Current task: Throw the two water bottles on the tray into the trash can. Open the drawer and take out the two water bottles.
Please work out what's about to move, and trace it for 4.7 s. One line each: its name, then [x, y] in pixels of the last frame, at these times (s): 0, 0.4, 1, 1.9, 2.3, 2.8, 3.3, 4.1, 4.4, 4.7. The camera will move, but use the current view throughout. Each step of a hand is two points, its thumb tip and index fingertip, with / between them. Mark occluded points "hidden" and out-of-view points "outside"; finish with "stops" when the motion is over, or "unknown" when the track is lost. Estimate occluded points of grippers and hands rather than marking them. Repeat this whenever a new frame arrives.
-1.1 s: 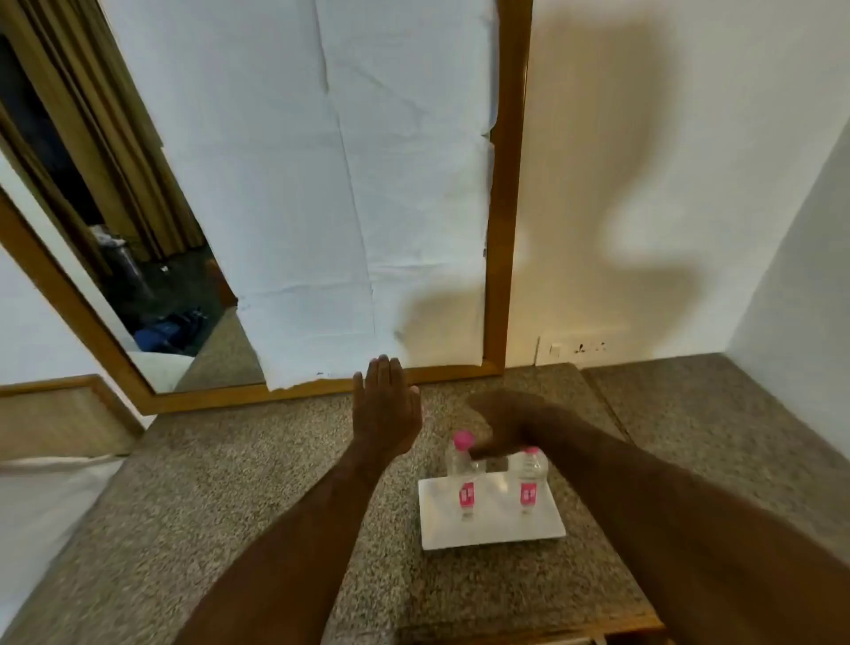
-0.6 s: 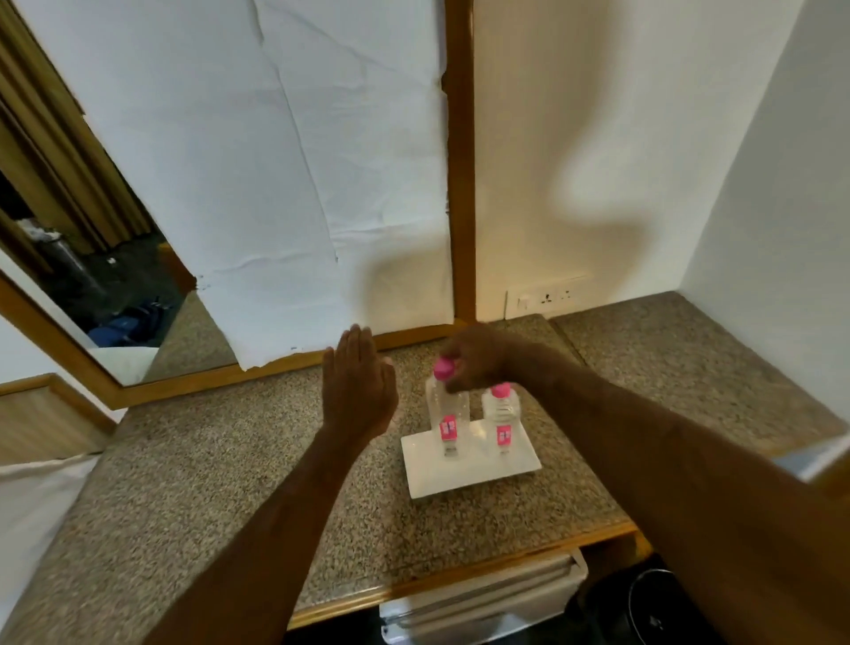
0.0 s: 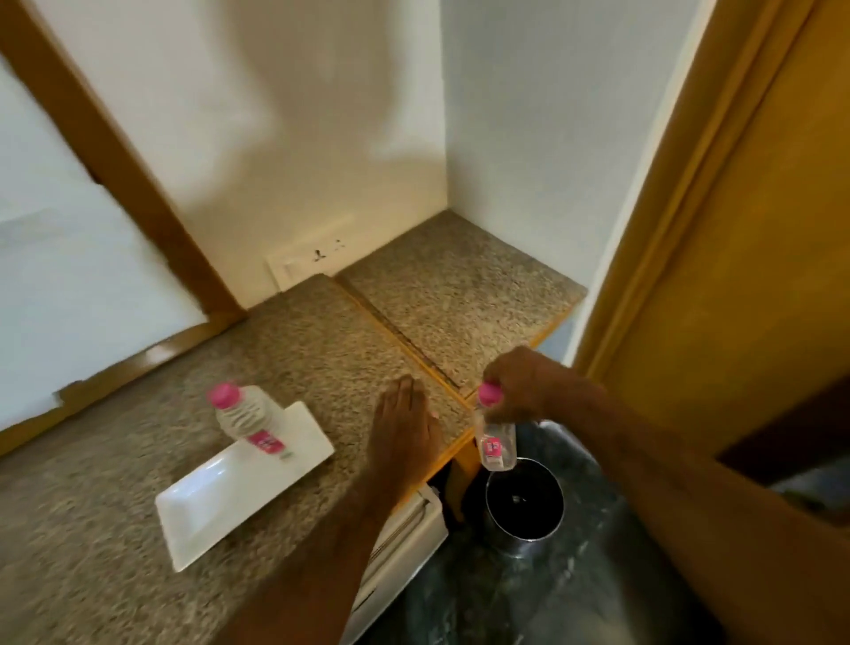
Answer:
clear water bottle with pink cap: [494, 431] [512, 486] hidden hidden hidden [506, 515] stops
white mini fridge door: [402, 559] [402, 559] [402, 559] [357, 588] [369, 597] [438, 637] [516, 601] [535, 574] stops
clear water bottle with pink cap: hidden hidden hidden hidden hidden [426, 548] [426, 548] [459, 527] [453, 537] [437, 556]
clear water bottle with pink cap: hidden hidden hidden hidden hidden [414, 597] [414, 597] [490, 575] [487, 579] [506, 612]
left hand: [428, 414]/[414, 384] [435, 404]/[420, 378] [404, 535]/[389, 499] outside outside outside [439, 610]/[438, 589] [461, 568]/[464, 565] [460, 582]/[461, 567] [463, 590]/[456, 574]
right hand: [490, 418]/[498, 403] [513, 482]/[516, 473] [486, 538]/[480, 533] [344, 610]/[349, 592] [359, 625]/[362, 613] outside [531, 635]/[527, 604] [477, 608]/[492, 567] [478, 602]/[480, 581] [507, 618]/[509, 596]

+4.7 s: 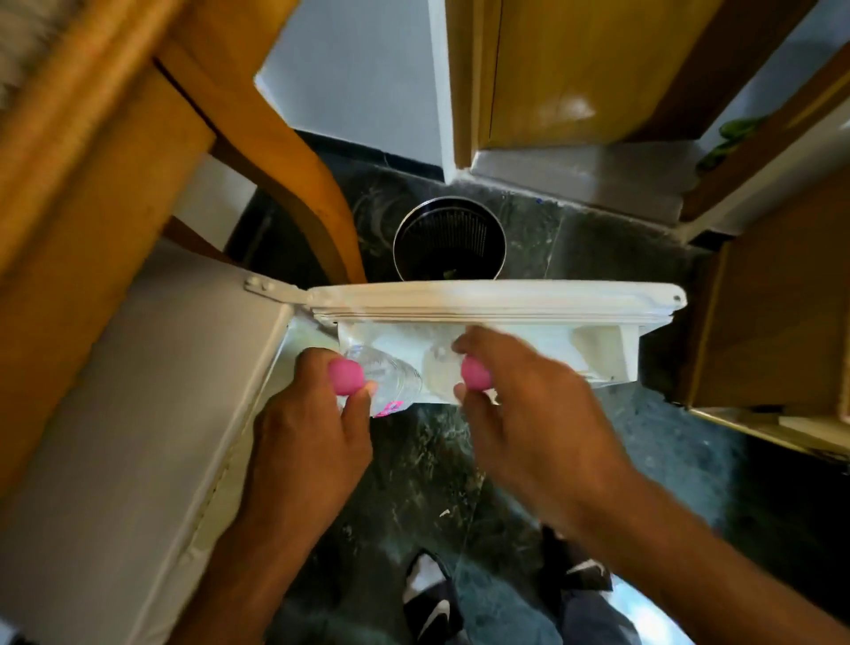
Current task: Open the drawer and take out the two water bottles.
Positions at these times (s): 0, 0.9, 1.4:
white mini fridge door: [494, 323] [468, 407] [319, 437]
clear water bottle with pink cap: [376, 379] [334, 478] [284, 474]
clear water bottle with pink cap: [456, 370] [502, 385] [370, 474]
left hand: [373, 384]/[347, 366] [248, 562]/[196, 574] [95, 626]/[32, 644]
right hand: [464, 381]/[453, 344] [497, 361]/[413, 358] [350, 458]/[277, 428]

